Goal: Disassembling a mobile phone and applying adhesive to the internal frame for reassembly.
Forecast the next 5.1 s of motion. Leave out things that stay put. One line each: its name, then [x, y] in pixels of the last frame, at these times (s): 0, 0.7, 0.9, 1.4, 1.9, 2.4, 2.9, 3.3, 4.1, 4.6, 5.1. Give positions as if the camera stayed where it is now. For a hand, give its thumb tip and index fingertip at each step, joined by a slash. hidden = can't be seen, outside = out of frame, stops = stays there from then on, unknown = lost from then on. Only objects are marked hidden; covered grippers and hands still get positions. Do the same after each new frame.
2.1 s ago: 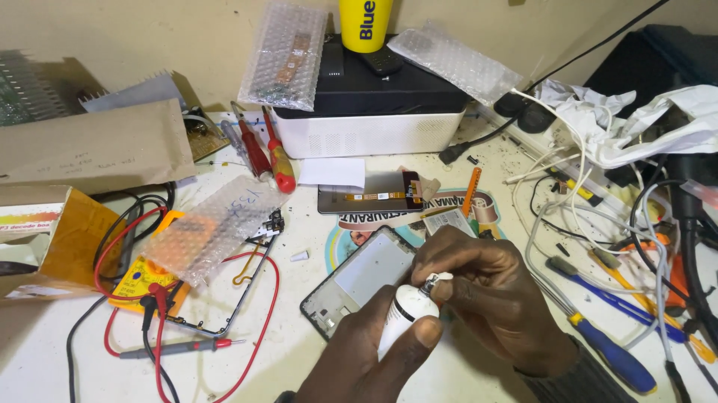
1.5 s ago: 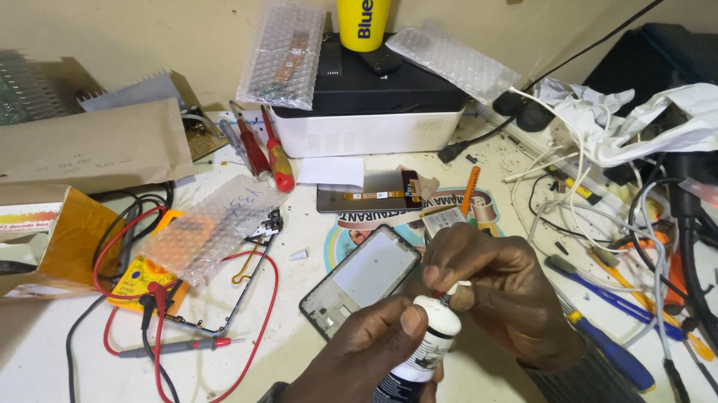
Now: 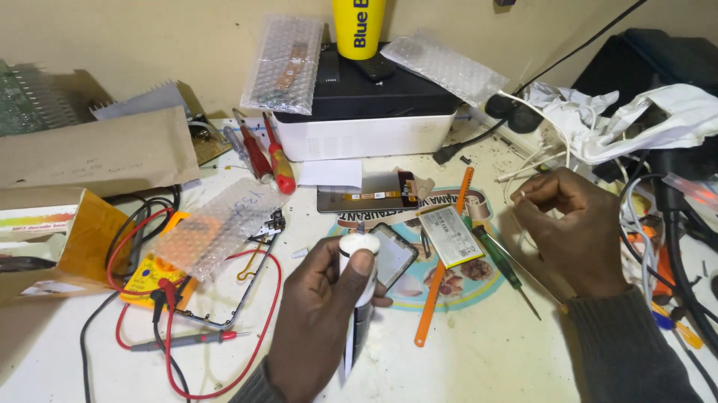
black and white adhesive tube: [358, 300] [341, 257] [372, 247] [467, 225] [463, 224] [429, 279] [447, 252] [435, 262] stops
grey phone internal frame: [387, 260] [387, 260] [387, 260] [363, 275] [356, 280] [300, 205] [294, 203] [297, 206] stops
left hand: [365, 254]/[373, 249] [288, 211]/[312, 216] [301, 216]/[317, 210] [384, 295]/[351, 245] [352, 262]/[343, 262] [301, 224]/[281, 216] [310, 226]/[308, 212] [310, 228]/[307, 208] [315, 229]/[313, 214] stops
right hand: [523, 206]/[527, 207] [546, 197]/[541, 188] [467, 233]/[470, 190] [514, 189]/[442, 206] [457, 223]/[430, 215] [400, 284]/[403, 255] [406, 285]/[418, 254] [406, 264]/[413, 262] [400, 264]/[412, 257] [400, 263]/[411, 261] [397, 260]/[409, 262]

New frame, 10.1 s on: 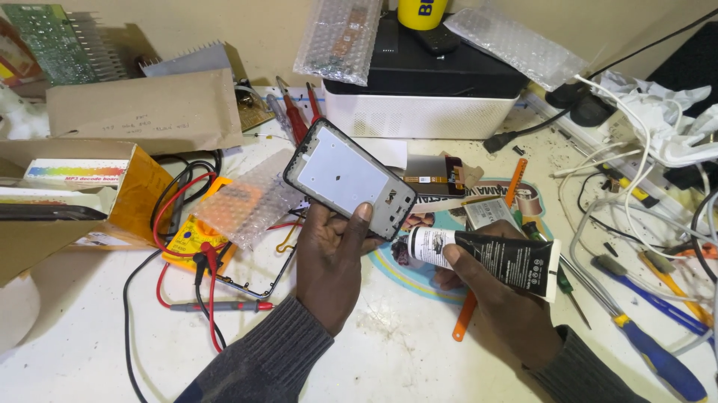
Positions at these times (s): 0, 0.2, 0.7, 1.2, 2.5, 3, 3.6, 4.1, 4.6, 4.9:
left hand: [364, 208]/[358, 186] [365, 209]/[360, 187] [366, 209]/[361, 186] [366, 211]/[363, 194] [366, 210]/[363, 195] [362, 207]/[356, 187] [370, 209]/[371, 201] stops

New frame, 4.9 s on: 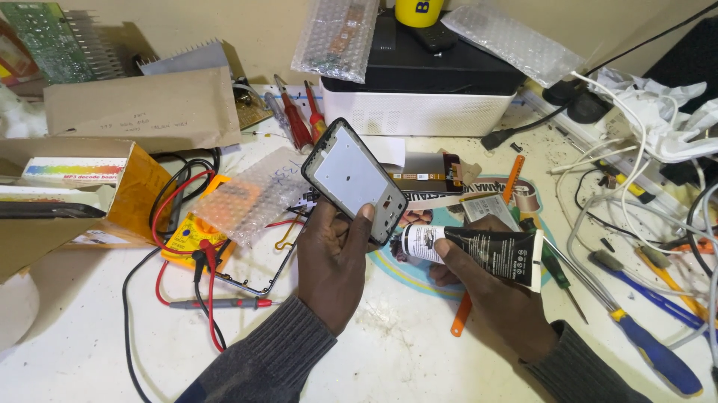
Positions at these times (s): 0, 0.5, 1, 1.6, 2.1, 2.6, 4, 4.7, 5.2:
black and white adhesive tube: [473, 251] [476, 250] [479, 247] [480, 245] [484, 241] [481, 244] [489, 238] [495, 235] [497, 235]
right hand: [440, 246]/[446, 246] [443, 242]/[447, 243] [447, 237]/[452, 236] [448, 236]/[453, 233] [453, 232]/[461, 233] [449, 237]/[455, 236] [458, 227]/[462, 230] [463, 224]/[453, 228] [465, 221]/[454, 221]

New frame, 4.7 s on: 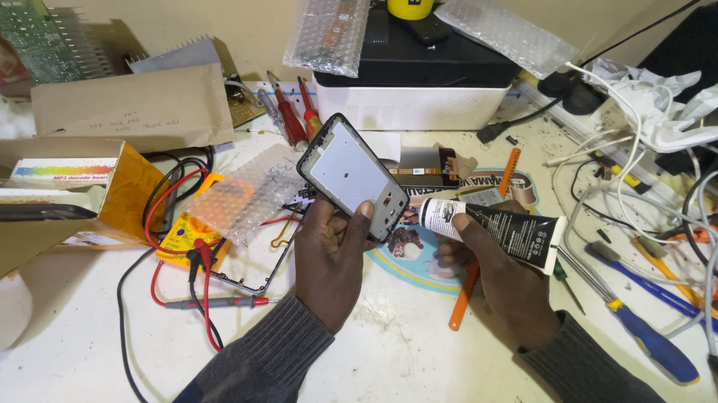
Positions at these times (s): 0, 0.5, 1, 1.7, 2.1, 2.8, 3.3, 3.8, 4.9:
black and white adhesive tube: [491, 229] [494, 229] [497, 227] [498, 227] [519, 224] [534, 224] [531, 224] [526, 225] [518, 223]
grey phone internal frame: [352, 178] [353, 178] [354, 179] [355, 180] [322, 179] [361, 201] [385, 222] [388, 227] [390, 226]
left hand: [368, 207]/[366, 195] [369, 208]/[367, 199] [369, 208]/[367, 200] [370, 207]/[368, 192] [367, 209]/[363, 195] [370, 223]/[329, 164] [376, 230]/[361, 219] [378, 232]/[371, 220] [382, 234]/[374, 223]
right hand: [460, 219]/[449, 223] [462, 216]/[450, 216] [464, 210]/[463, 209] [465, 210]/[468, 208] [491, 208]/[466, 234] [498, 216]/[477, 253] [494, 252]/[496, 220] [491, 227]/[510, 216] [485, 217]/[500, 223]

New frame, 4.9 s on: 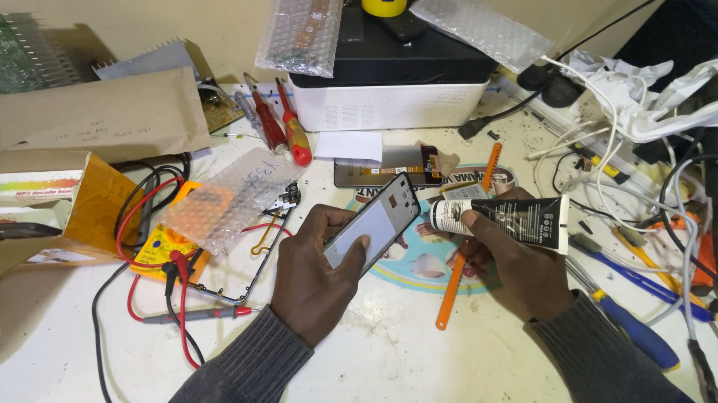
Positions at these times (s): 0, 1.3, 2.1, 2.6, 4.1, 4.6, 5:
black and white adhesive tube: [499, 219] [495, 227] [492, 229] [490, 232] [483, 239] stops
right hand: [466, 215]/[482, 220] [460, 220]/[476, 225] [458, 224]/[472, 231] [452, 228]/[468, 238] [449, 235]/[468, 239] [449, 234]/[465, 240] [453, 265]/[444, 233]

